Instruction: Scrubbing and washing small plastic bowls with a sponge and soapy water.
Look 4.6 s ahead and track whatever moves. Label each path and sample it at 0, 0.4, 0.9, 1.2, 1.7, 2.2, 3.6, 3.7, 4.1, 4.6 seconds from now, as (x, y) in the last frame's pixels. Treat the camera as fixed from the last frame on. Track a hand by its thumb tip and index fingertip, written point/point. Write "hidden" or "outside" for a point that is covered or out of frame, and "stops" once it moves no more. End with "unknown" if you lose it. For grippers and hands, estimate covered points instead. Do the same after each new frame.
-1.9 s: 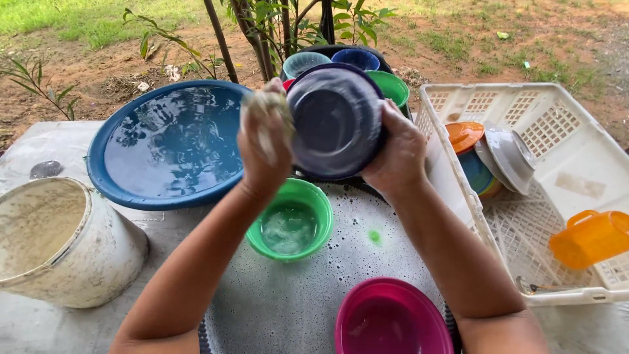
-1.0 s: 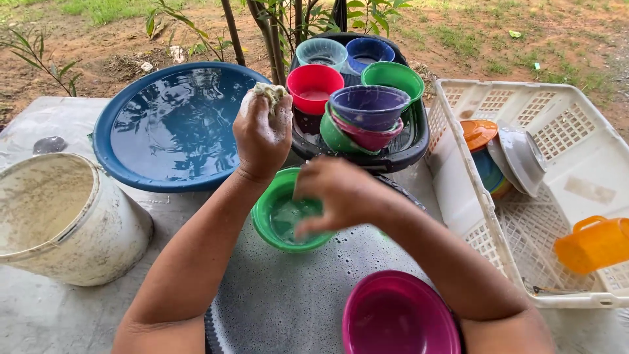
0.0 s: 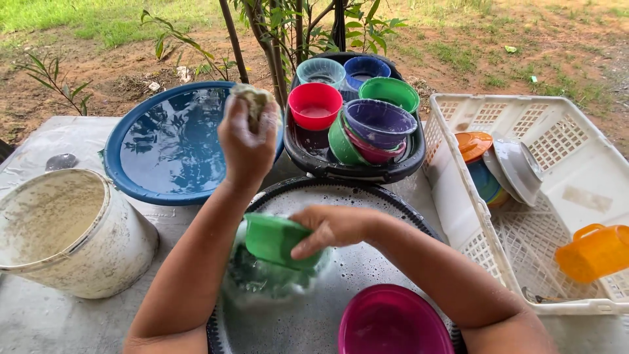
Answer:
soapy scrubbing rag: (253, 102) (348, 156) (343, 136) (304, 124) (298, 122) (326, 137) (274, 117) (268, 118) (309, 127) (307, 142)
green plastic bowl: (282, 241) (311, 132) (343, 136) (332, 158) (325, 176) hidden (333, 122) (334, 128) (326, 140) (323, 148)
left hand: (273, 100)/(264, 114) (358, 157)/(358, 154) (353, 142)/(342, 130) (300, 110)/(298, 119) (315, 115)/(304, 110) (351, 147)/(330, 126) (299, 109)/(282, 121) (276, 103)/(268, 110) (316, 139)/(311, 141) (316, 154)/(315, 149)
right hand: (295, 255)/(283, 249) (324, 172)/(321, 168) (355, 122)/(338, 119) (334, 140)/(329, 129) (314, 198)/(309, 171) (315, 193)/(311, 186) (353, 153)/(363, 112) (353, 147)/(368, 103) (347, 124)/(346, 99) (344, 132)/(338, 106)

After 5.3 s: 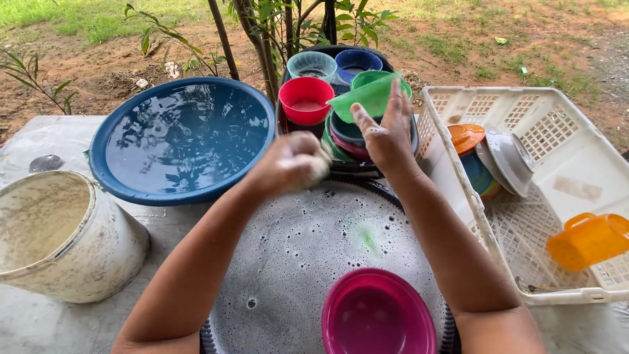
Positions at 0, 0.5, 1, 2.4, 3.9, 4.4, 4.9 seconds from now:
soapy scrubbing rag: (318, 160) (339, 230) (305, 179) (326, 141) (320, 155) (314, 140) (322, 148)
green plastic bowl: (366, 99) (361, 118) (370, 114) stops
magenta plastic bowl: (377, 317) (352, 282) (334, 196) (343, 137) (324, 141) (307, 150) (307, 144)
left hand: (315, 170)/(326, 162) (339, 246)/(324, 235) (310, 180)/(296, 182) (329, 146)/(338, 143) (343, 164)/(332, 143) (329, 147)/(334, 143) (351, 178)/(350, 159)
right hand: (356, 102)/(396, 77) (342, 125)/(348, 107) (331, 243)/(332, 241) (365, 102)/(348, 95) (350, 146)/(351, 106) (332, 130)/(328, 109) (337, 128)/(331, 110)

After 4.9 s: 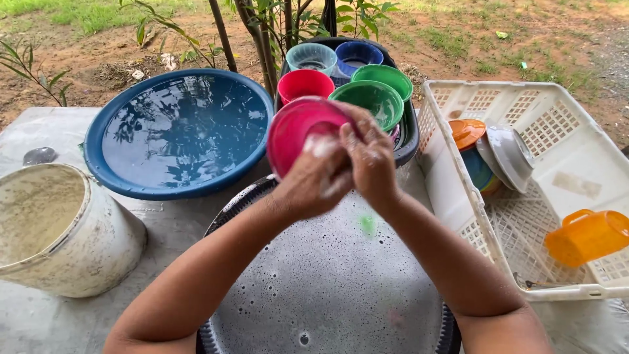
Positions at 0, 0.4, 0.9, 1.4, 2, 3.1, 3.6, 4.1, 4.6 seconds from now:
soapy scrubbing rag: (322, 146) (316, 149) (320, 153) (318, 149) (301, 129) (292, 128) (256, 112) (299, 137) (316, 162)
magenta plastic bowl: (310, 140) (311, 117) (317, 118) (312, 114) (322, 125) (305, 170) (297, 150) (307, 174) (272, 185)
left hand: (351, 176)/(350, 157) (341, 164)/(342, 159) (339, 160)/(342, 158) (330, 156)/(329, 157) (305, 144)/(307, 137) (309, 118)/(297, 128) (244, 98)/(257, 120) (292, 127)/(289, 137) (330, 154)/(317, 148)
right hand: (339, 125)/(333, 107) (322, 134)/(342, 102) (330, 138)/(342, 98) (330, 132)/(340, 95) (352, 117)/(353, 87) (315, 174)/(311, 126) (325, 172)/(316, 128) (322, 172)/(312, 124) (307, 187)/(303, 144)

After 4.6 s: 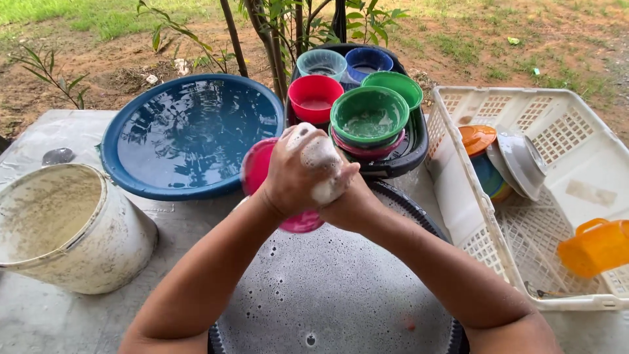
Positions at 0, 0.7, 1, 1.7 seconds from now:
soapy scrubbing rag: (324, 162) (297, 143) (269, 118) (291, 145)
magenta plastic bowl: (280, 185) (292, 197) (305, 162) (382, 100)
left hand: (339, 155)/(326, 149) (323, 130)/(309, 138) (254, 94)/(267, 114) (271, 111)/(284, 131)
right hand: (315, 188)/(311, 144) (315, 199)/(306, 150) (332, 175)/(325, 125) (397, 87)/(416, 78)

